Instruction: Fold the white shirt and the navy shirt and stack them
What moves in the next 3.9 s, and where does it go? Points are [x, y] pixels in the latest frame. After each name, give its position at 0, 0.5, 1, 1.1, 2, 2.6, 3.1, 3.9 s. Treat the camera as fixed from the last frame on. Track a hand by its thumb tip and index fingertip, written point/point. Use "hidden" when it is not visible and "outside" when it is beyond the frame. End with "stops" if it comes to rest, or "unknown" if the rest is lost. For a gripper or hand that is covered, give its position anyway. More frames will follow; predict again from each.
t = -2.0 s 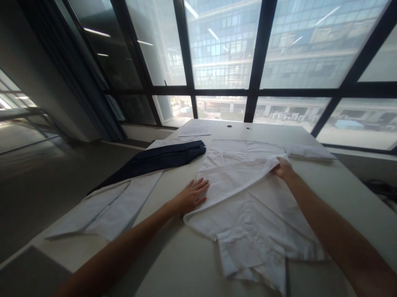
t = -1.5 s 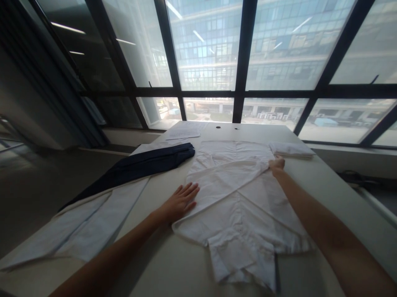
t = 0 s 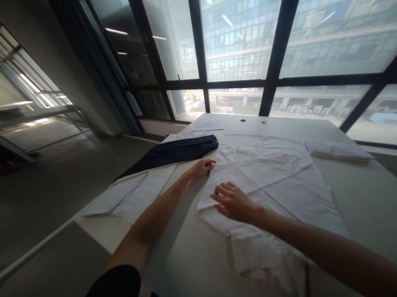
white shirt: [265, 191] [266, 193] [265, 193] [266, 194] [265, 197] [257, 193] stops
left hand: [215, 166]/[216, 164] [213, 165]/[215, 162] [218, 181]/[220, 170] [217, 180]/[219, 170] [215, 192]/[223, 183] [229, 179]/[230, 168] [230, 178]/[231, 168] [220, 171]/[223, 164]
right hand: [218, 202]/[215, 197] [200, 217]/[201, 219] [225, 174]/[224, 166] [228, 174]/[228, 165] [230, 175]/[229, 166] [270, 159]/[271, 152] [234, 171]/[233, 161] [262, 166]/[262, 158]

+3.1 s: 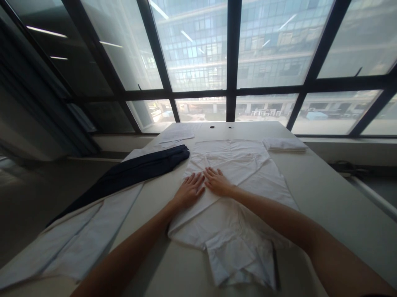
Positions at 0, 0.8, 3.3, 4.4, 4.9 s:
left hand: [204, 188]/[204, 176] [193, 182]/[196, 174] unknown
right hand: [208, 180]/[205, 169] [232, 169]/[232, 162] [256, 154]/[256, 151] [266, 153]/[267, 157] [272, 156]/[270, 157]

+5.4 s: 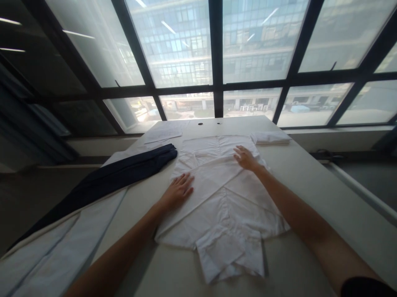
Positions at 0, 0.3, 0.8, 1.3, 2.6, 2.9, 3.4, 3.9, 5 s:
left hand: [193, 188]/[194, 178] [193, 189]/[194, 178] [193, 189]/[194, 178] [206, 252]/[223, 221] [204, 223]/[197, 228] [230, 238]/[239, 218] [227, 244]/[235, 214] [221, 245]/[228, 215] [227, 266]/[229, 225]
right hand: [236, 156]/[235, 150] [234, 160]/[236, 153] [248, 155]/[252, 150] [251, 211]/[235, 200] [251, 215]/[247, 210] [233, 222]/[217, 207] [237, 236]/[233, 209] [245, 230]/[237, 212] [256, 244]/[249, 218]

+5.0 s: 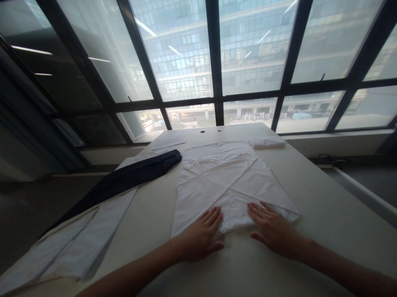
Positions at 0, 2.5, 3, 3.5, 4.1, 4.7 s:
white shirt: [226, 184] [253, 203] [243, 200] [233, 193] [234, 191] [236, 193]
left hand: [224, 250]/[227, 216] [214, 213]/[223, 203] [202, 184]/[206, 176] [196, 189]/[199, 179] [187, 216]/[196, 202] [171, 242]/[183, 224]

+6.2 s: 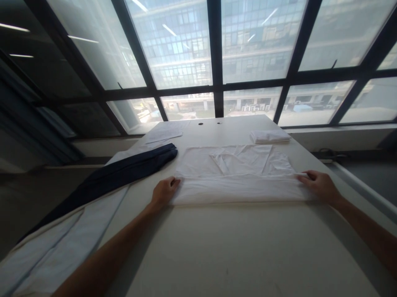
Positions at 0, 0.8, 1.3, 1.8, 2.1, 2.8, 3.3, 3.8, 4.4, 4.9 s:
left hand: [180, 180]/[176, 186] [179, 179]/[175, 183] [234, 196]/[238, 183] [229, 191]/[232, 178] [213, 188]/[217, 177] [184, 186]/[187, 176] [174, 193]/[174, 182] [178, 183]/[176, 183] [176, 181]/[172, 186] [195, 185]/[197, 175]
right hand: [297, 176]/[299, 177] [292, 175]/[297, 178] [265, 177]/[261, 170] [235, 192]/[232, 177] [251, 188]/[247, 173] [280, 181]/[276, 168] [282, 185]/[276, 173] [291, 175]/[290, 175] [290, 173]/[290, 172] [276, 175]/[274, 168]

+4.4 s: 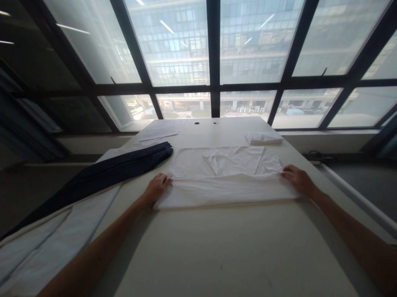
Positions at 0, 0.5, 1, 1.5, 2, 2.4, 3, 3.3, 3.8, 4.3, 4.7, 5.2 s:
white shirt: [225, 176] [228, 175] [222, 174] [218, 172] [220, 176] [219, 178] [223, 184] [221, 185] [223, 181] [226, 184] stops
left hand: [171, 179]/[167, 184] [191, 183]/[193, 174] [225, 197]/[228, 182] [211, 193]/[214, 180] [179, 198]/[181, 183] [175, 171]/[173, 160] [190, 150]/[188, 149] [188, 151]/[184, 150] [183, 142]/[182, 142] [176, 161]/[176, 160] [175, 183]/[178, 184] [180, 177]/[186, 173]
right hand: [282, 173]/[283, 172] [269, 174]/[268, 167] [236, 191]/[233, 176] [270, 181]/[266, 167] unknown

